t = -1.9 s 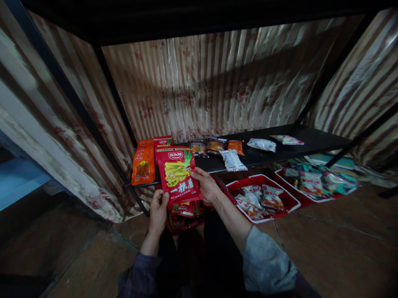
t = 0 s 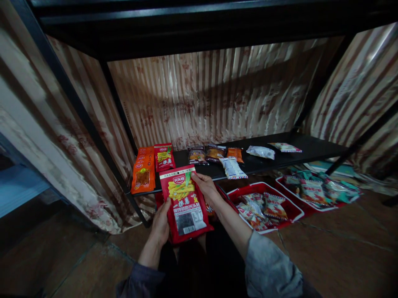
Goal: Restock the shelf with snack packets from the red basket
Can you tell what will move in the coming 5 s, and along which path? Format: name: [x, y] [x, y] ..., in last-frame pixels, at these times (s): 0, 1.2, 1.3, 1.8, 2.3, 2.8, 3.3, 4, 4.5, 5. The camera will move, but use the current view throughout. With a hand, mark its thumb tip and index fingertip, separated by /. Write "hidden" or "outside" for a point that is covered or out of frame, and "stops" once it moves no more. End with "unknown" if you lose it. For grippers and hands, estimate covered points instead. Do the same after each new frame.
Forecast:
red snack packet with yellow sticks picture: [184, 204] [177, 199] [177, 198] [178, 192] [175, 186] [170, 182] [170, 183] [171, 183] [173, 178] [182, 181]
left hand: [170, 197]/[175, 196] [157, 190]/[164, 191] [158, 190]/[164, 191] [169, 197]/[170, 196] [166, 197]/[167, 194] [161, 195]/[163, 192] [162, 195]/[164, 191] [166, 194]/[168, 189] [178, 197]/[177, 188] [177, 199]/[173, 192]
right hand: [191, 173]/[188, 177] [189, 185]/[188, 189] [189, 184]/[188, 188] [189, 178]/[190, 182] [188, 180]/[187, 182] [187, 190]/[185, 193] [189, 189]/[185, 192] [191, 193]/[183, 186] [180, 195]/[176, 187] [188, 192]/[186, 193]

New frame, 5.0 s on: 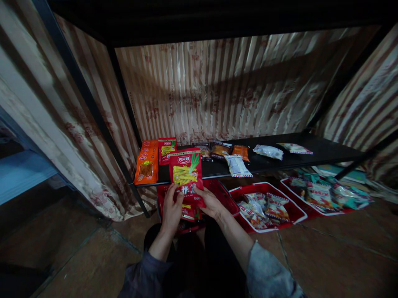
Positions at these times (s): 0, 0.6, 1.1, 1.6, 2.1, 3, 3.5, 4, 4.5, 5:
red snack packet with yellow sticks picture: [186, 175] [182, 190] [182, 195] [182, 195] [182, 195] [182, 182] [183, 177] [190, 181] [190, 181] [187, 180]
left hand: [181, 192]/[177, 185] [169, 178]/[169, 178] [170, 182]/[170, 181] [169, 184]/[169, 182] [170, 185]/[169, 183] [173, 200]/[173, 195] [174, 194]/[172, 192] [186, 203]/[182, 200] [183, 199]/[177, 201] [180, 202]/[175, 199]
right hand: [192, 187]/[190, 187] [192, 196]/[186, 194] [194, 180]/[193, 178] [193, 179]/[193, 177] [194, 175]/[194, 174] [194, 174]/[193, 171] [190, 194]/[188, 186] [198, 198]/[198, 192] [197, 198]/[197, 192] [195, 193]/[194, 188]

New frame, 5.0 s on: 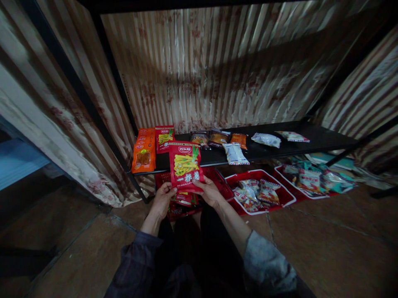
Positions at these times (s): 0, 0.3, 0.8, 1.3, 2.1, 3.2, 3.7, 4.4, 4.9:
red snack packet with yellow sticks picture: [185, 167] [184, 168] [184, 171] [184, 170] [173, 150] [167, 140] stops
left hand: [178, 189]/[174, 187] [178, 190]/[173, 188] [178, 191]/[175, 191] [177, 186]/[176, 187] [166, 165]/[163, 168] [163, 156]/[162, 152] [165, 157]/[164, 151] [166, 159]/[165, 152] [169, 153]/[168, 146]
right hand: [193, 180]/[193, 176] [192, 182]/[192, 177] [192, 183]/[192, 179] [192, 180]/[190, 177] [180, 162]/[179, 160] [173, 150]/[173, 148] stops

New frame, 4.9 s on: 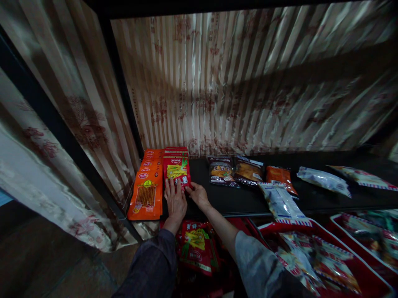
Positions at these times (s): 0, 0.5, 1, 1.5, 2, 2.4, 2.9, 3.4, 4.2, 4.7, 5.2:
left hand: [181, 192]/[179, 180] [182, 193]/[182, 181] [182, 196]/[184, 184] [182, 196]/[184, 183] [185, 195]/[183, 182] [188, 198]/[188, 182] [189, 198]/[188, 181] [188, 197]/[186, 184] [184, 229]/[186, 213] [180, 208]/[179, 193] [181, 193]/[179, 182]
right hand: [186, 187]/[185, 186] [188, 184]/[187, 183] [189, 186]/[189, 184] [192, 185]/[191, 183] [168, 172]/[168, 164] [166, 169]/[169, 160] [165, 166]/[170, 159] [196, 197]/[194, 188] [221, 258]/[211, 241] unknown

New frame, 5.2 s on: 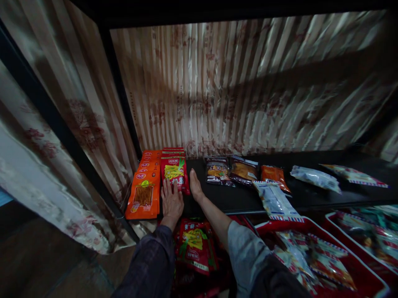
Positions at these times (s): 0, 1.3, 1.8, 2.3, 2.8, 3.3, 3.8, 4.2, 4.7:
red snack packet with yellow sticks picture: [194, 246] [194, 246] [194, 246] [194, 246] [194, 246] [194, 246] [189, 246] [193, 249] [186, 282]
left hand: [178, 192]/[176, 181] [180, 193]/[175, 181] [187, 229]/[190, 215] outside outside [195, 268]/[193, 270] [181, 259]/[182, 256] [184, 254]/[187, 246] [199, 268]/[195, 261]
right hand: [192, 170]/[191, 169] [188, 174]/[188, 169] [196, 272]/[190, 262] outside outside [196, 292]/[193, 288] [197, 285]/[192, 282] [206, 261]/[205, 254] outside/[205, 287]

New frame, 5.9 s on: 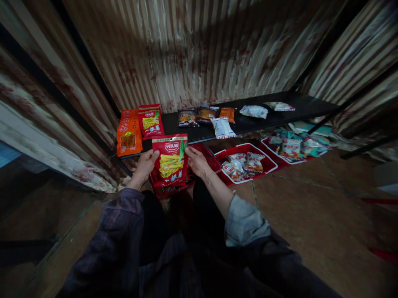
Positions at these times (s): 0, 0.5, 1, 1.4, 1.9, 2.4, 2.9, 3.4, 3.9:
red snack packet with yellow sticks picture: [170, 161] [171, 161] [173, 156] [174, 156] [171, 154] [158, 144] [166, 142] [162, 146] [162, 150]
left hand: [161, 152]/[162, 153] [162, 156]/[164, 157] [162, 166]/[159, 166] [163, 169]/[159, 170] [158, 166]/[156, 167] [158, 159]/[155, 159] [158, 158]/[155, 159] [159, 157]/[155, 154] [159, 159]/[153, 154]
right hand: [185, 150]/[185, 149] [184, 139]/[187, 140] [185, 137]/[188, 137] [185, 135]/[188, 136] [184, 132]/[184, 134] [165, 170]/[167, 171] [167, 170]/[171, 171] [168, 170]/[171, 173] [177, 168]/[177, 168]

